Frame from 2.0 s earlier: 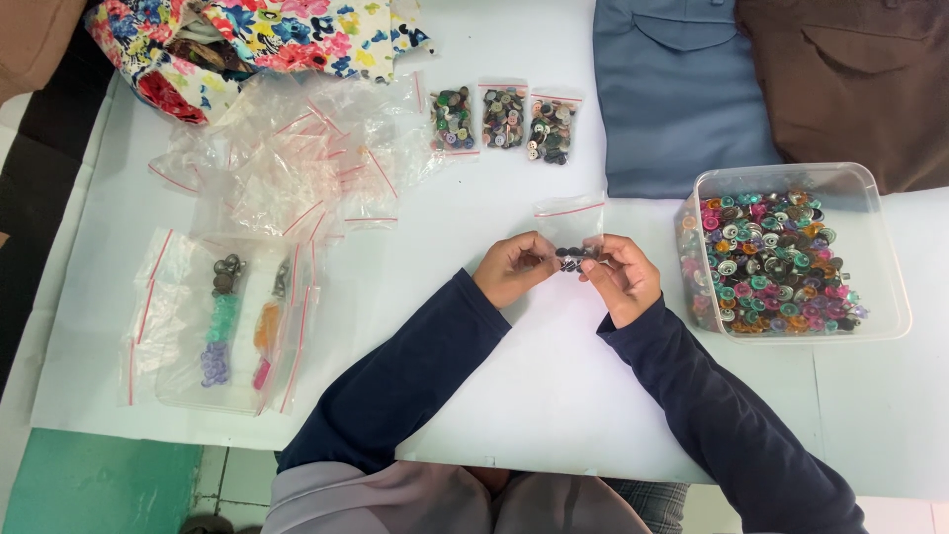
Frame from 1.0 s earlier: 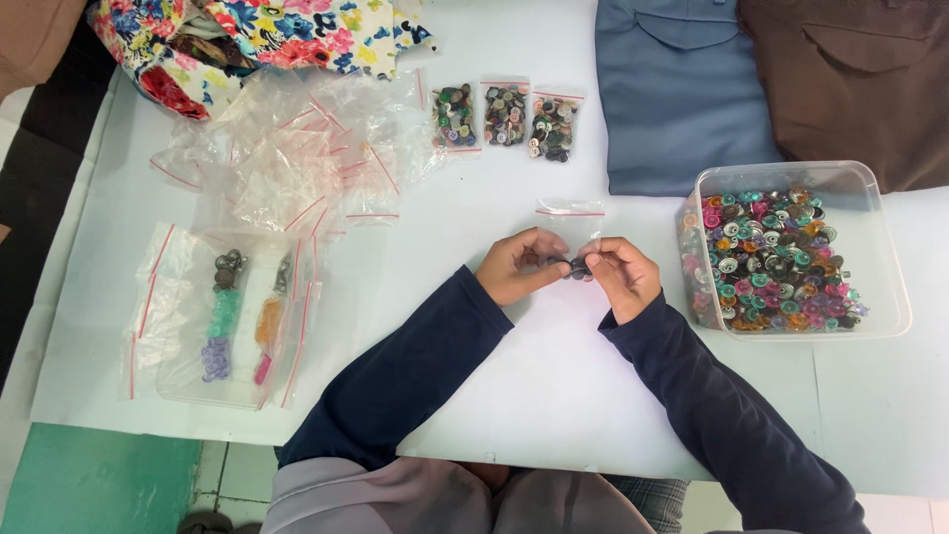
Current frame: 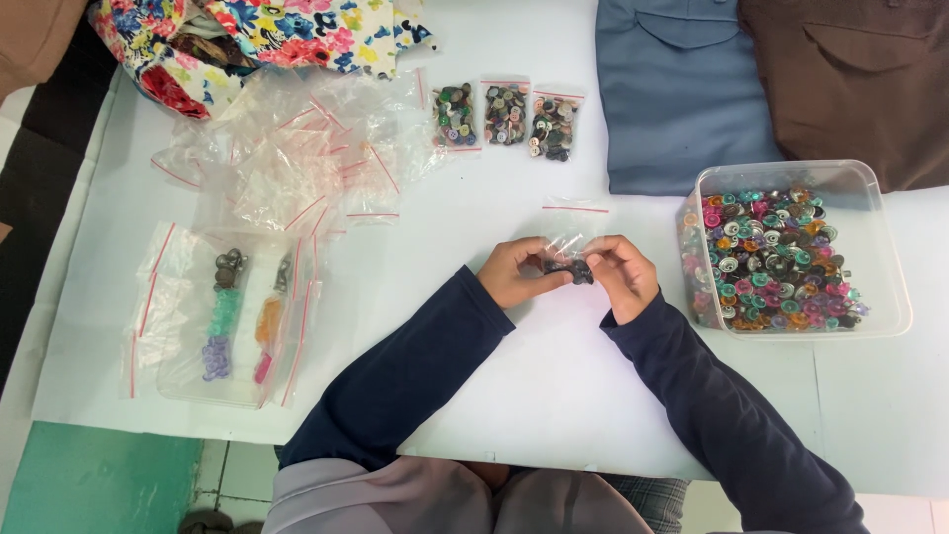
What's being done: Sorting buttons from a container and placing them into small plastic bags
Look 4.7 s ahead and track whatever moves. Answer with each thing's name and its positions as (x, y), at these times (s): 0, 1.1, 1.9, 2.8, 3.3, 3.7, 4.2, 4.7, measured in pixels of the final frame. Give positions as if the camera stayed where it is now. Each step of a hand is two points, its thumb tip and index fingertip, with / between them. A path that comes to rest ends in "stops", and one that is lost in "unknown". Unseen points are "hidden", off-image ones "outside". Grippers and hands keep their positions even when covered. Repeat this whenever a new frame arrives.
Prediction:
small zip bag of black buttons: (571, 248) (565, 256) (569, 253) (574, 247) (571, 254) (563, 268) (557, 281) (560, 291)
left hand: (573, 279)/(568, 259) (572, 285)/(564, 272) (576, 288)/(566, 269) (563, 257)/(559, 261) (569, 259)/(565, 245) (569, 267)/(566, 262) (561, 248)/(557, 267) (567, 258)/(565, 272)
right hand: (591, 255)/(587, 250) (583, 262)/(571, 263) (583, 264)/(583, 253) (593, 253)/(592, 244) (588, 258)/(589, 246) (589, 250)/(580, 248) (587, 256)/(582, 257) (579, 260)/(582, 272)

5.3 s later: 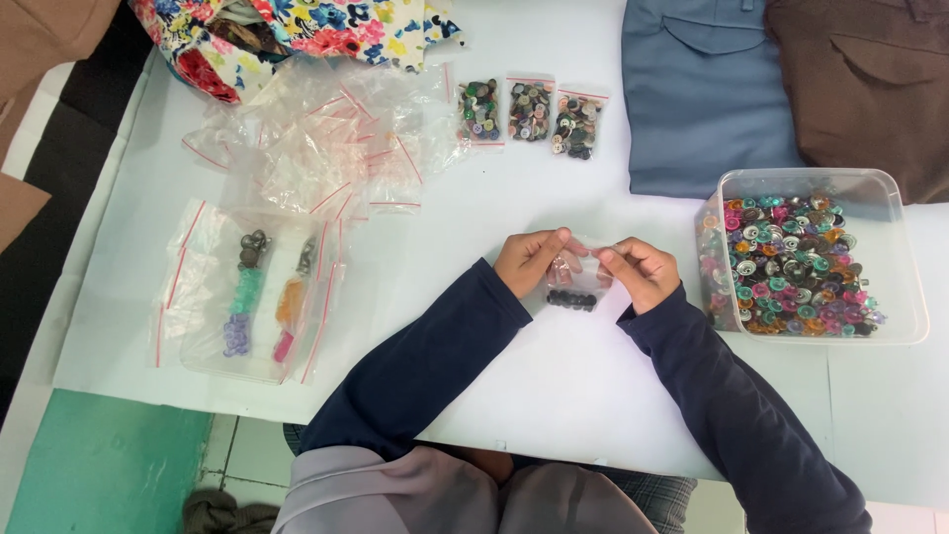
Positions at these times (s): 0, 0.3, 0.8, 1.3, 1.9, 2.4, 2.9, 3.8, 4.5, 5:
small zip bag of black buttons: (574, 282) (552, 278) (415, 291) (211, 257) (249, 247) (253, 243) (257, 241) (251, 244) (271, 238) (268, 238)
left hand: (566, 230)/(583, 250) (540, 238)/(558, 256) (410, 313)/(395, 301) (186, 276)/(165, 266) (282, 288)/(281, 295) (277, 281)/(270, 260) (280, 282)/(271, 256) (279, 292)/(284, 287) (290, 287)/(298, 283) (289, 292)/(302, 276)
right hand: (601, 252)/(599, 262) (575, 282)/(574, 262) (430, 300)/(432, 295) (236, 240)/(233, 233) (281, 221)/(263, 203) (296, 248)/(289, 254) (302, 245)/(290, 246) (310, 265)/(280, 247) (313, 232)/(294, 242) (312, 240)/(291, 244)

